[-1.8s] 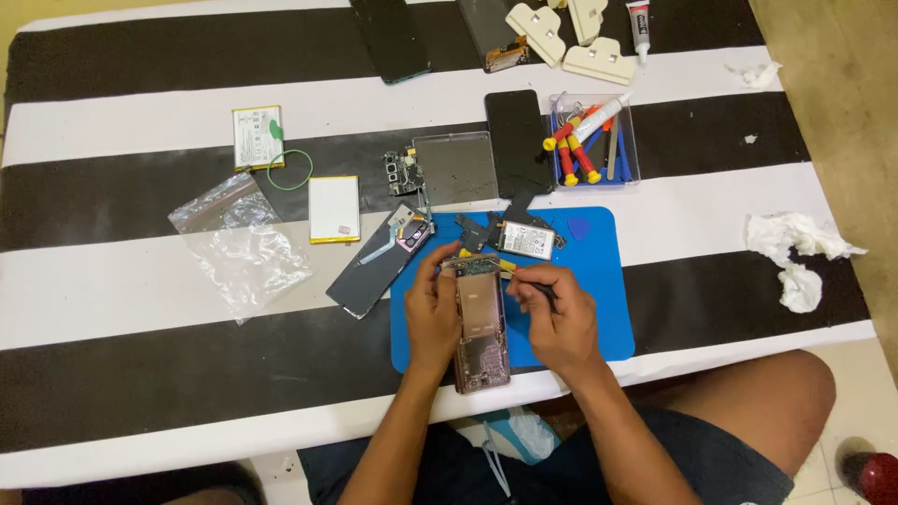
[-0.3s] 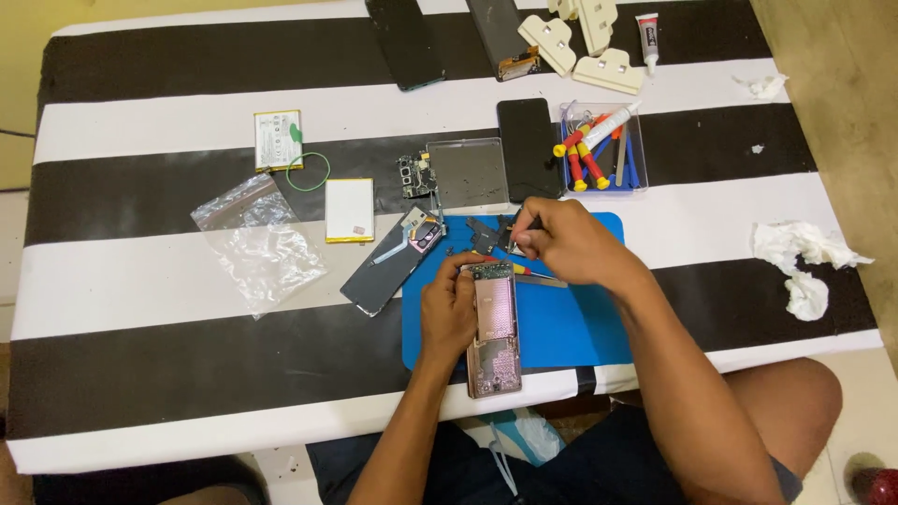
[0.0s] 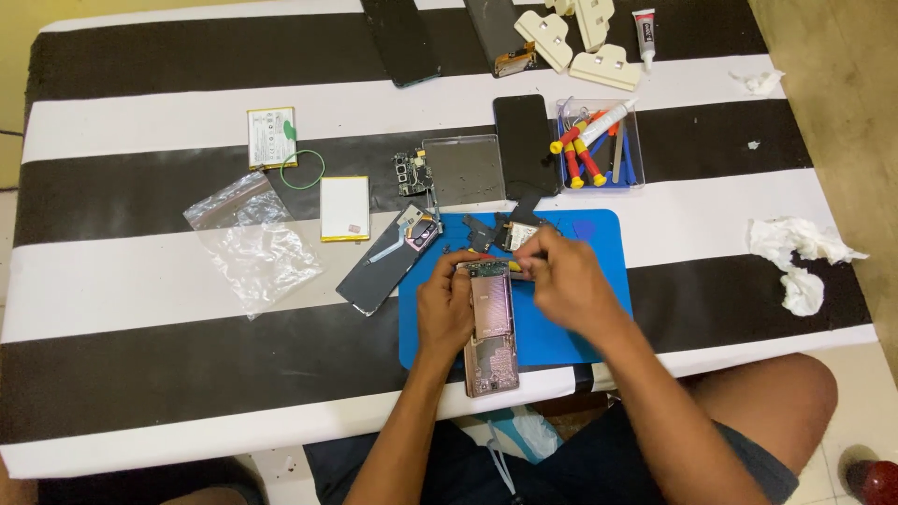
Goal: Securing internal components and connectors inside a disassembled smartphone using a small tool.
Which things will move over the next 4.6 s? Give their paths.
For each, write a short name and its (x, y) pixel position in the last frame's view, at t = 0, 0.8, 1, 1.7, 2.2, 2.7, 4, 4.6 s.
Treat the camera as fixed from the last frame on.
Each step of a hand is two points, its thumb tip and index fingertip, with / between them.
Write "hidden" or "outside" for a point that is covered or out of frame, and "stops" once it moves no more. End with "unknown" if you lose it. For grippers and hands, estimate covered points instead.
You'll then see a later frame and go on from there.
black-handled pry tool: (522, 254) (523, 254) (565, 241) stops
silver metal tweezers: (522, 276) (522, 276) (522, 276) (517, 278) (580, 268) (499, 300) (505, 321) (505, 319)
left hand: (462, 274)/(480, 259) (462, 272)/(480, 257) (461, 272)/(479, 256) (454, 277)/(470, 253) (452, 275)/(467, 252) (449, 269)/(465, 247) (461, 264)/(471, 241) (464, 264)/(474, 242)
right hand: (520, 256)/(520, 264) (533, 252)/(526, 255) (570, 258)/(560, 250) (522, 278)/(520, 275) (586, 263)/(575, 236) (512, 302)/(502, 289) (485, 296)/(498, 298) (487, 293)/(495, 303)

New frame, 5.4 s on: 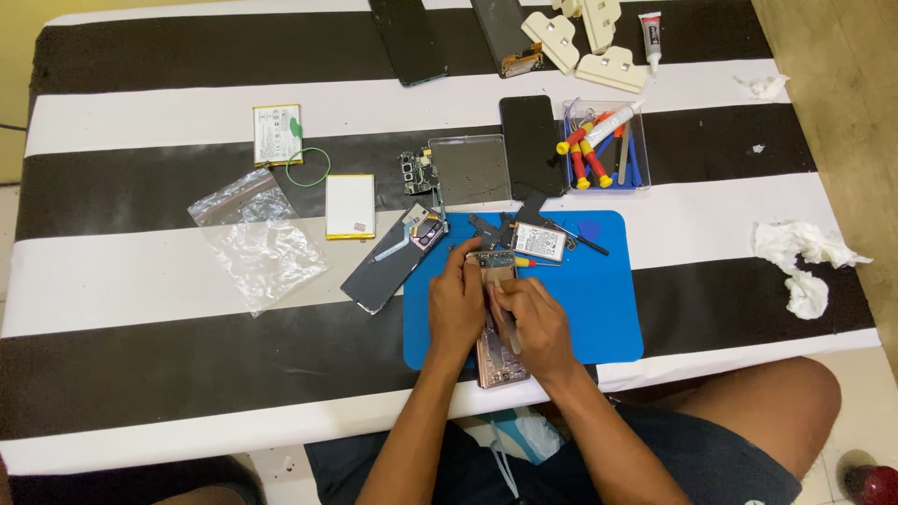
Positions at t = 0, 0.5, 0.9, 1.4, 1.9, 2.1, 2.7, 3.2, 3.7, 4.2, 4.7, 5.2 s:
silver metal tweezers: (508, 318) (506, 311) (505, 312) (506, 318) (499, 320) (498, 318) (498, 317) (580, 265) (576, 257) (574, 253) stops
right hand: (490, 290)/(494, 304) (487, 293)/(494, 304) (486, 290)/(494, 307) (488, 292)/(495, 310) (485, 297)/(493, 307) (486, 299)/(492, 309) (489, 304)/(498, 318) (554, 266)/(559, 259) (553, 254)/(562, 249) (554, 250)/(560, 245) (551, 248)/(559, 244) (546, 250)/(558, 245)

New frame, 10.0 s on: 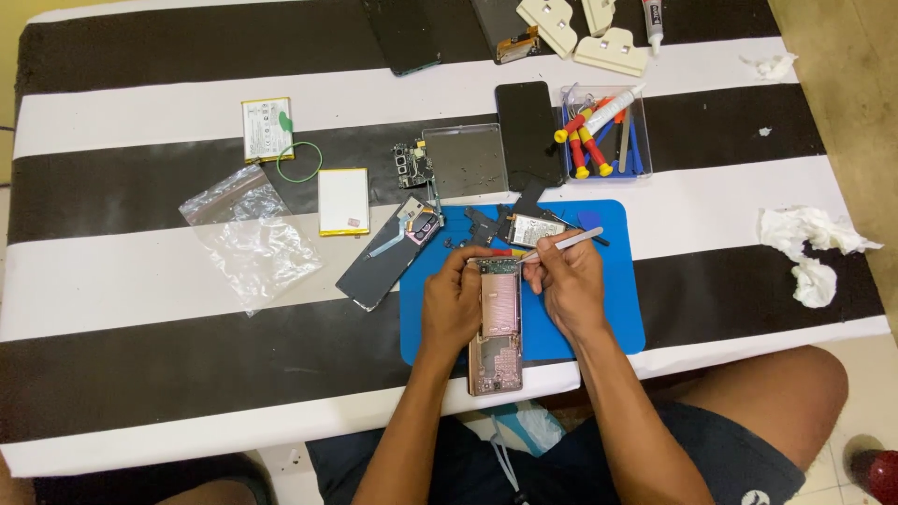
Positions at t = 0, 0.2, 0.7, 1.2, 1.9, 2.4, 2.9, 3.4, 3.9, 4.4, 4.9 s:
black-handled pry tool: (574, 227) (574, 227) (574, 227) (574, 227) (622, 239) (566, 276) (562, 273) (553, 268) (547, 268) (541, 266) (539, 260)
silver metal tweezers: (563, 244) (564, 243) (560, 237) (574, 266) (551, 312) stops
right hand: (540, 238)/(544, 242) (541, 238)/(546, 242) (538, 234)/(543, 237) (546, 290)/(561, 282) (624, 236)/(614, 231) (544, 265)/(540, 265) (549, 261)/(538, 267) (530, 260)/(521, 261) (536, 262)/(530, 261) (531, 262)/(528, 263) (534, 256)/(530, 256)

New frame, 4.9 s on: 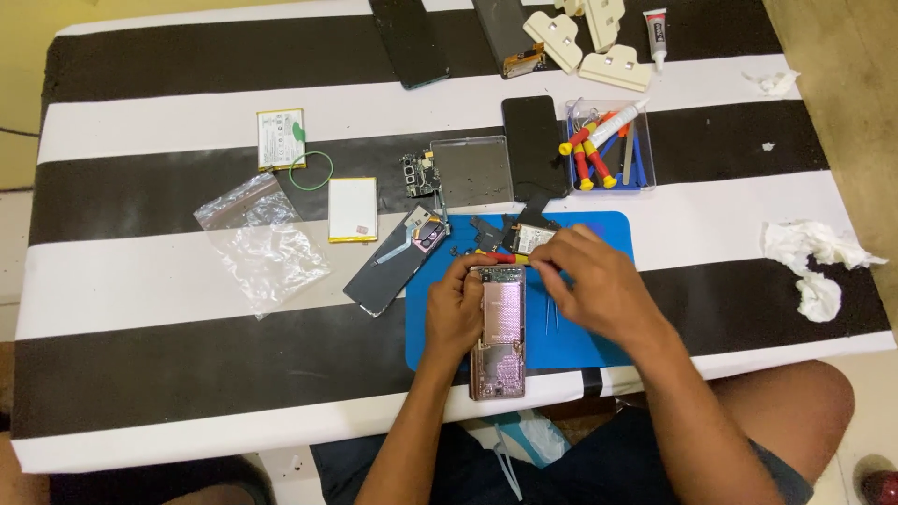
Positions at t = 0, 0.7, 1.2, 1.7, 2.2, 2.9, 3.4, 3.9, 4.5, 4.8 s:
black-handled pry tool: (539, 264) (523, 267) (521, 263) (536, 268) (543, 265) (543, 265) (547, 271) (527, 285) (526, 289) (525, 279)
right hand: (537, 264)/(532, 264) (523, 274)/(520, 274) (532, 259)/(522, 270) (535, 267)/(529, 267) (535, 263)/(529, 263) (536, 262)/(525, 263) (538, 265)/(527, 266) (518, 287)/(510, 282) (511, 277)/(504, 277) (512, 272)/(503, 273)

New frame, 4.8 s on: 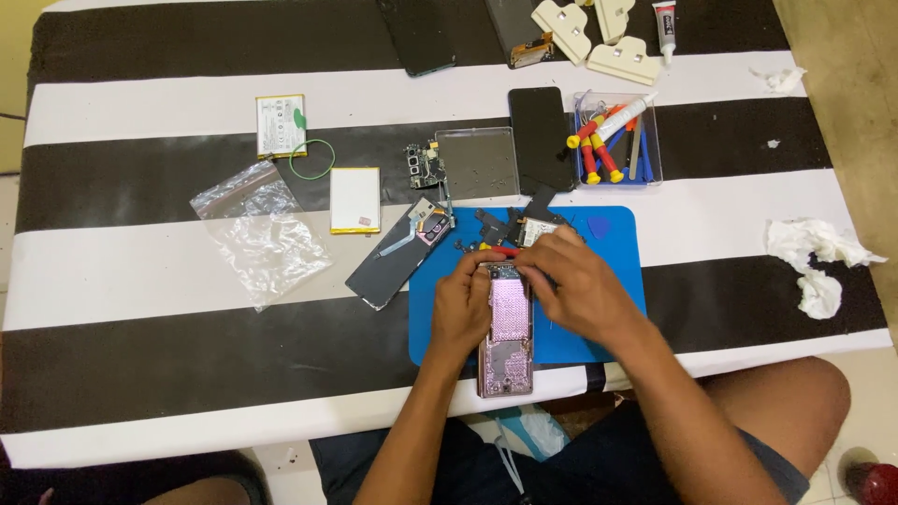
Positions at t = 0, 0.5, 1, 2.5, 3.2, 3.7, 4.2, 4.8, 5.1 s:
opened bronze smartphone chassis: (507, 328) (507, 328) (508, 326) (512, 327) (512, 321) (512, 321) (507, 320) (511, 284) (504, 285)
black-handled pry tool: (533, 274) (525, 264) (522, 259) (579, 275) hidden hidden hidden (651, 290) (582, 276)
left hand: (479, 271)/(504, 258) (480, 270)/(503, 257) (479, 269)/(502, 256) (484, 270)/(504, 251) (481, 266)/(498, 256) (480, 264)/(503, 249) (477, 267)/(498, 252) (467, 264)/(501, 239) (466, 298)/(498, 263)
right hand: (519, 266)/(510, 267) (522, 267)/(511, 268) (520, 263)/(514, 265) (564, 273)/(566, 261) (569, 262)/(557, 279) unknown

